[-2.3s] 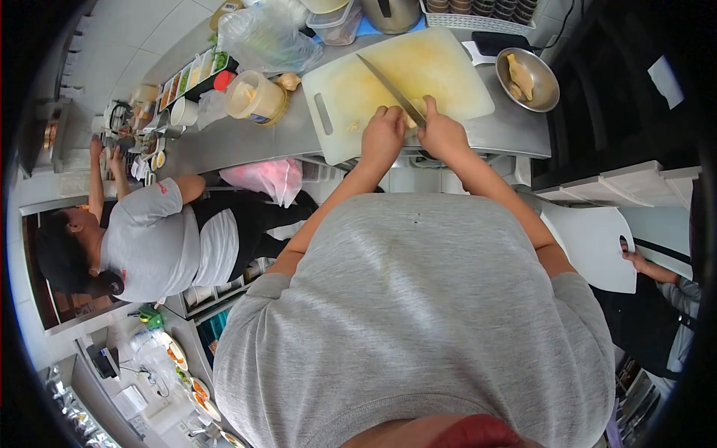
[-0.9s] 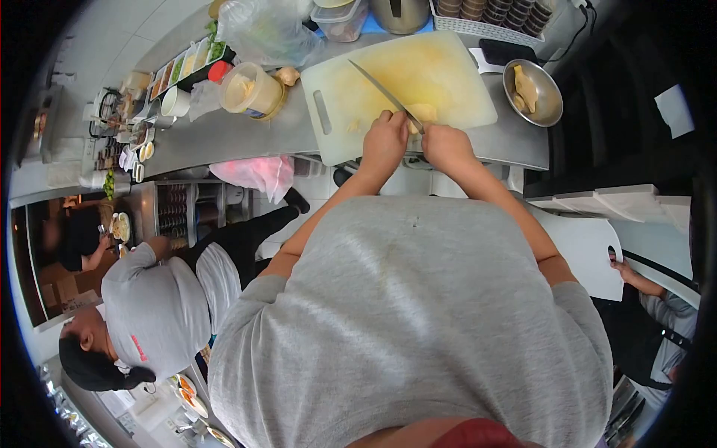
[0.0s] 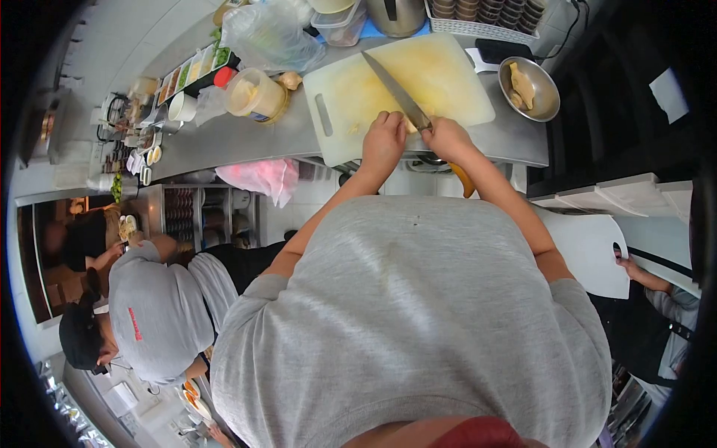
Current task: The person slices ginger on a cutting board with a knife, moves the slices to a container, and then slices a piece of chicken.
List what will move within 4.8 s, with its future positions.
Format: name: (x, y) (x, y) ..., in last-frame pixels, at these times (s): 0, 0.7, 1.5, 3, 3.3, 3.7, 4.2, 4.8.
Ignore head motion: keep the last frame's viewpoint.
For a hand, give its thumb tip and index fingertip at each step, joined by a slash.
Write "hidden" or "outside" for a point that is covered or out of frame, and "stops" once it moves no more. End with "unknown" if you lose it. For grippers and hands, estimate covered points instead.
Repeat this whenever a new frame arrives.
large knife with orange handle: (414, 114) (411, 122) (409, 110) (405, 114) (410, 119) (409, 104) (410, 123) (425, 103)
left hand: (405, 123)/(401, 118) (400, 114)/(404, 108) (398, 104)/(404, 90) (401, 119)/(398, 117) (400, 118)/(398, 116) (399, 119)/(397, 116) (400, 114)/(403, 112) (407, 127)/(391, 101)
right hand: (426, 132)/(430, 130) (426, 136)/(432, 131) (427, 129)/(434, 124) (426, 142)/(433, 139) (432, 143)/(436, 143) (431, 129)/(438, 126) (430, 139)/(436, 130) (440, 130)/(448, 128)

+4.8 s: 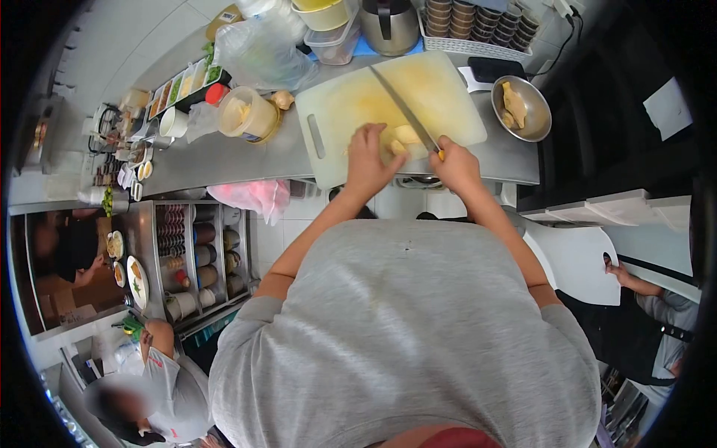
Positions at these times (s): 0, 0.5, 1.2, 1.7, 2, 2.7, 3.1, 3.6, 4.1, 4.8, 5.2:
large knife with orange handle: (418, 127) (441, 132) (428, 141) (431, 140) (445, 133) (453, 133) stops
peeled ginger chunk: (397, 147) (376, 117) (395, 132) (375, 119) (384, 141) hidden hidden hidden (378, 131) stops
left hand: (400, 152)/(385, 126) (385, 121)/(374, 112) (402, 122)/(384, 128) (378, 126)/(374, 114) (388, 149)/(392, 138) (402, 137)/(403, 127) (402, 134)/(403, 125) (408, 131)/(409, 124) (45, 158)/(42, 121) (137, 131)/(139, 106) (147, 135)/(144, 111)
right hand: (433, 154)/(441, 151) (450, 158)/(458, 159) (432, 160)/(434, 163) (435, 161)/(436, 164) (447, 153)/(450, 160) (454, 154)/(455, 158) stops

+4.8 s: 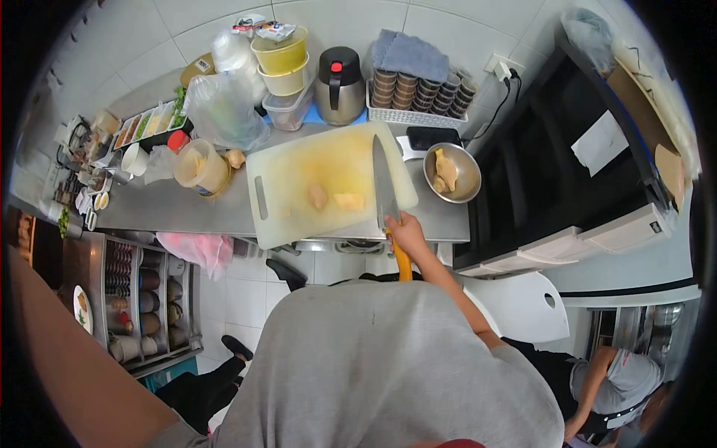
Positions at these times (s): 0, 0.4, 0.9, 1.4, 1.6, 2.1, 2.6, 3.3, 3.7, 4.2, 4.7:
large knife with orange handle: (387, 199) (386, 200) (385, 197) (386, 200) (386, 200) (386, 200) (386, 200) (367, 208) (373, 209) (377, 210) (358, 199)

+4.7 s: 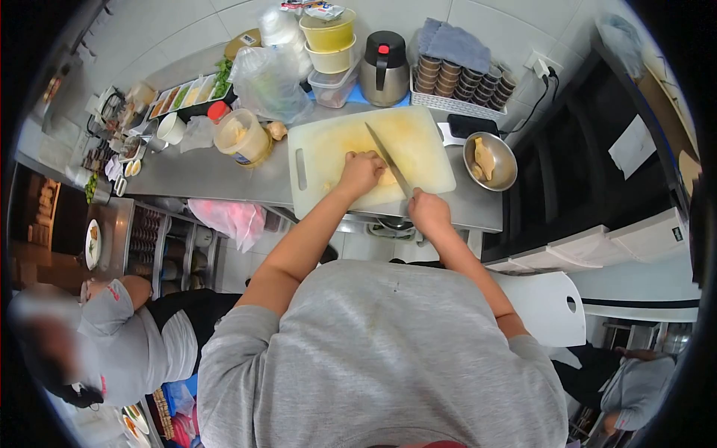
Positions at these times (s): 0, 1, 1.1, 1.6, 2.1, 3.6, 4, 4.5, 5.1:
large knife with orange handle: (399, 177) (387, 166) (387, 165) (388, 166) (387, 166) (385, 166) (382, 167) stops
right hand: (415, 200)/(418, 201) (405, 196)/(406, 194) (405, 195)/(406, 194) (405, 196)/(406, 196) (404, 194)/(405, 194) (399, 188)/(401, 187) (398, 193)/(400, 192) stops

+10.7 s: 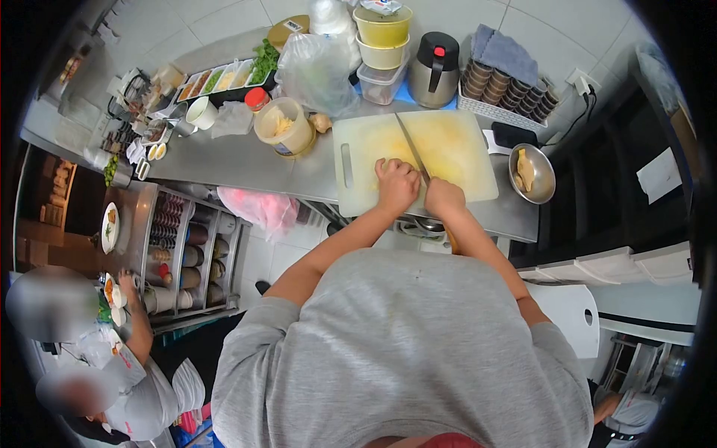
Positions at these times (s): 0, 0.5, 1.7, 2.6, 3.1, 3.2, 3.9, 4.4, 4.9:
large knife with orange handle: (421, 166) (420, 166) (415, 163) (415, 164) (413, 162) (412, 162) (412, 161) (434, 172) (421, 184)
left hand: (418, 177)/(416, 178) (418, 177)/(416, 177) (414, 177)/(412, 179) (411, 174)/(410, 175) (410, 177)/(410, 176) (411, 179)/(410, 178) (409, 179)/(408, 179) (413, 190)/(424, 175) (417, 191)/(433, 175)
right hand: (432, 197)/(434, 195) (431, 196)/(432, 195) (428, 191)/(428, 192) (424, 184)/(427, 187) (422, 185)/(425, 188) (422, 187)/(425, 189) (417, 183)/(424, 185) (450, 199)/(458, 189) (446, 211)/(451, 198)

